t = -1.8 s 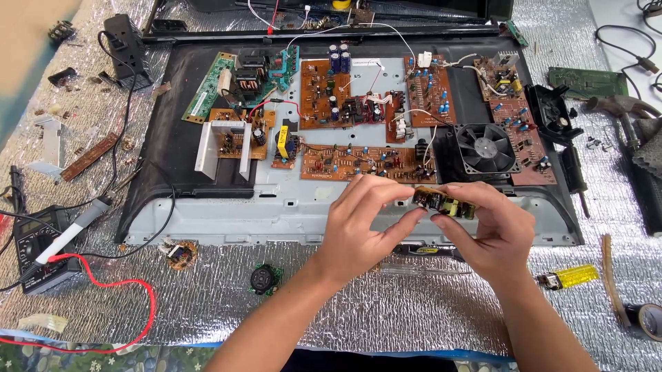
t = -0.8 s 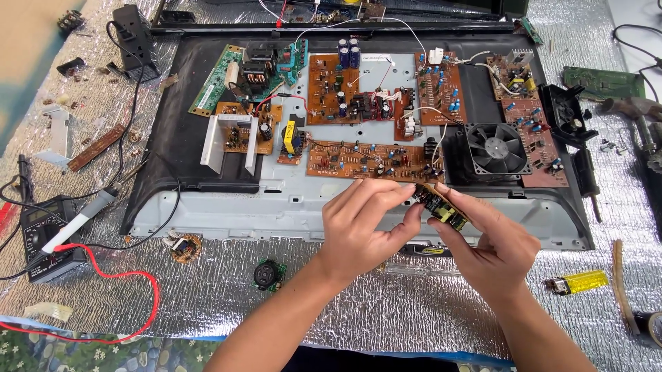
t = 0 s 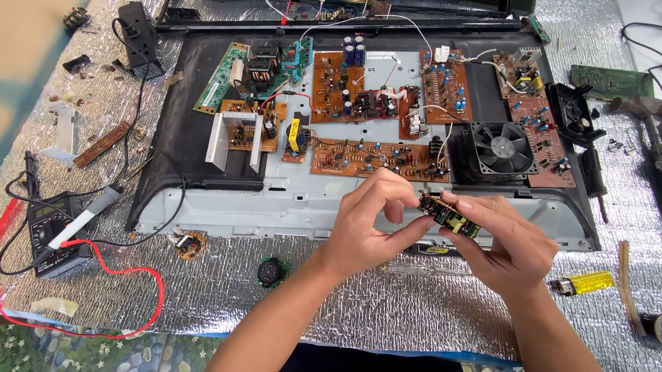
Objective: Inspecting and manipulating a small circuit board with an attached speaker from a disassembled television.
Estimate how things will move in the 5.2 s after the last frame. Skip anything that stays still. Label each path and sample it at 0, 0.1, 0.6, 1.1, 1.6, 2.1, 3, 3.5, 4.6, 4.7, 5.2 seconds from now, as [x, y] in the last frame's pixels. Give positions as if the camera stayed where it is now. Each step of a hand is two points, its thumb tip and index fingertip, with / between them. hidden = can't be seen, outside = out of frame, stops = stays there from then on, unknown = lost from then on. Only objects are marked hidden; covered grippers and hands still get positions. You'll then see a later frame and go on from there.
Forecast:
small brown circuit board with yellow transformer: [449, 215] [448, 215] [446, 215] [444, 208] [421, 198] [425, 198] [424, 197] [447, 197] [447, 217] [445, 218] [452, 220]
left hand: [431, 222]/[416, 204] [430, 224]/[414, 206] [429, 224]/[411, 210] [424, 217]/[416, 215] [405, 212]/[409, 203] [410, 216]/[410, 203] [409, 217]/[409, 203] [416, 208]/[415, 204] [446, 241]/[438, 190] [450, 246]/[440, 192] [449, 248]/[436, 187]
right hand: [440, 234]/[462, 204] [440, 234]/[459, 205] [441, 234]/[456, 205] [446, 227]/[458, 206] [432, 223]/[432, 211] [434, 224]/[440, 204] [436, 224]/[439, 205] [459, 215]/[464, 184] [477, 211]/[470, 193] [475, 211]/[468, 194] [492, 209]/[469, 191]

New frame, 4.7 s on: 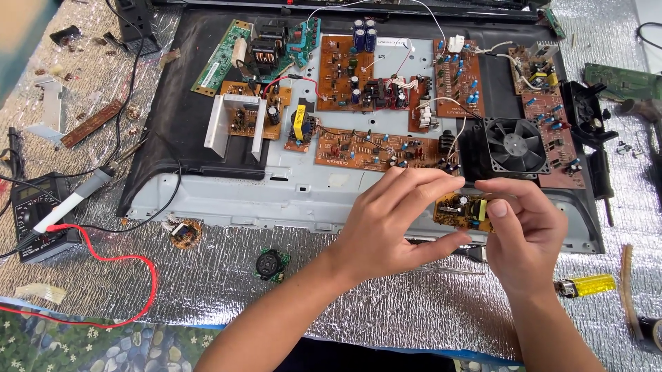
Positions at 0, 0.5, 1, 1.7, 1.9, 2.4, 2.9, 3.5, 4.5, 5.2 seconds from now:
small brown circuit board with yellow transformer: [463, 211] [471, 213] [460, 204] [475, 215] [475, 215] [472, 211] [471, 208] [451, 201] [182, 276] [182, 276]
small green circuit board with round black speaker: [271, 265] [271, 265] [271, 265] [271, 265] [271, 265] [271, 265] [271, 265] [271, 265] [271, 265] [371, 255]
left hand: [468, 240]/[459, 182] [465, 242]/[456, 176] [446, 237]/[436, 173] [438, 241]/[439, 187] [443, 244]/[443, 190] [449, 242]/[447, 197] [445, 236]/[445, 190] [427, 207]/[435, 180] [253, 302]/[216, 282] [379, 303]/[366, 268]
right hand: [493, 204]/[486, 185] [511, 202]/[487, 182] [476, 210]/[476, 182] [494, 225]/[494, 193] [498, 224]/[494, 191] unknown

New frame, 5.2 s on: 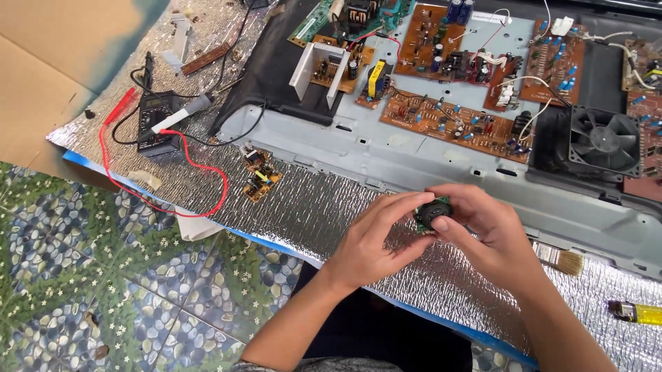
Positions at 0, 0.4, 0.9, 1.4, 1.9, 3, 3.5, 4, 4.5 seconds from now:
small green circuit board with round black speaker: [433, 214] [438, 215] [439, 219] [440, 218] [433, 220] [433, 223] [432, 219] [424, 223] [420, 225]
left hand: [433, 236]/[428, 193] [426, 233]/[418, 199] [425, 231]/[421, 216] [430, 231]/[430, 223] [431, 235]/[426, 224] [428, 235]/[425, 225] [423, 231]/[416, 221] [413, 225]/[407, 210] [409, 223]/[406, 205]
right hand: [439, 222]/[429, 189] [451, 220]/[440, 188] [454, 220]/[445, 195] [453, 216]/[444, 194] [449, 223]/[437, 201] [452, 223]/[444, 202] [449, 230]/[445, 197] [437, 237]/[433, 212] [430, 244]/[431, 215]

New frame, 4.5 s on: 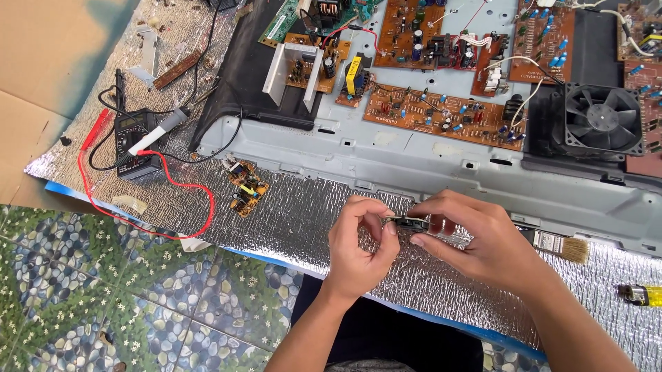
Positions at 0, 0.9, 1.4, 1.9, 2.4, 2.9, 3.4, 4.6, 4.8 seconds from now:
left hand: [392, 228]/[385, 210] [391, 229]/[387, 209] [395, 231]/[390, 211] [396, 231]/[392, 211] [395, 231]/[393, 210] [396, 230]/[392, 209] [398, 231]/[395, 210] [398, 228]/[401, 220] [398, 226]/[402, 218]

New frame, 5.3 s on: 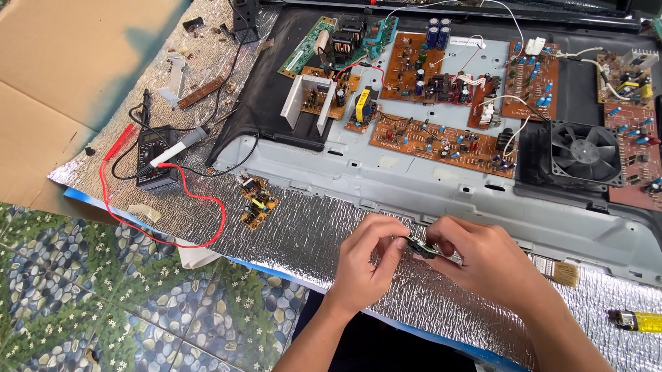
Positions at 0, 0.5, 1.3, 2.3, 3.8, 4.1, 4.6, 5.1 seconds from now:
small green circuit board with round black speaker: [421, 247] [424, 245] [425, 252] [426, 241] [427, 258] stops
left hand: [402, 242]/[406, 234] [404, 244]/[409, 233] [408, 245]/[416, 238] [410, 244]/[413, 234] [411, 258]/[416, 244] [410, 251]/[418, 242] [413, 254]/[418, 242] [415, 255]/[418, 244]
right hand: [432, 266]/[437, 245] [425, 266]/[446, 249] [441, 272]/[449, 256] [443, 263]/[457, 249] [425, 284]/[466, 277] stops

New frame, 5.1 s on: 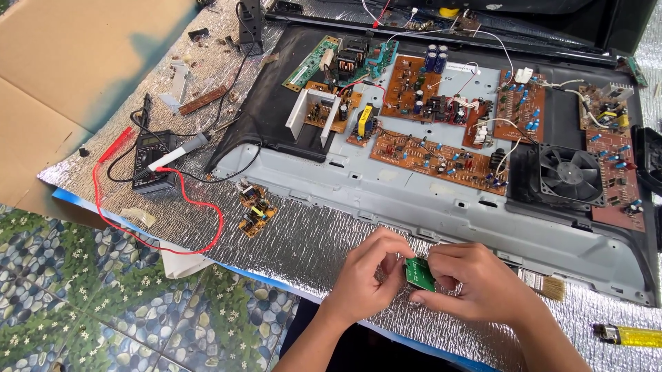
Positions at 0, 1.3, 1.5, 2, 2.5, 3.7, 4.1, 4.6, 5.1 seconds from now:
left hand: [407, 269]/[411, 258] [404, 274]/[410, 260] stops

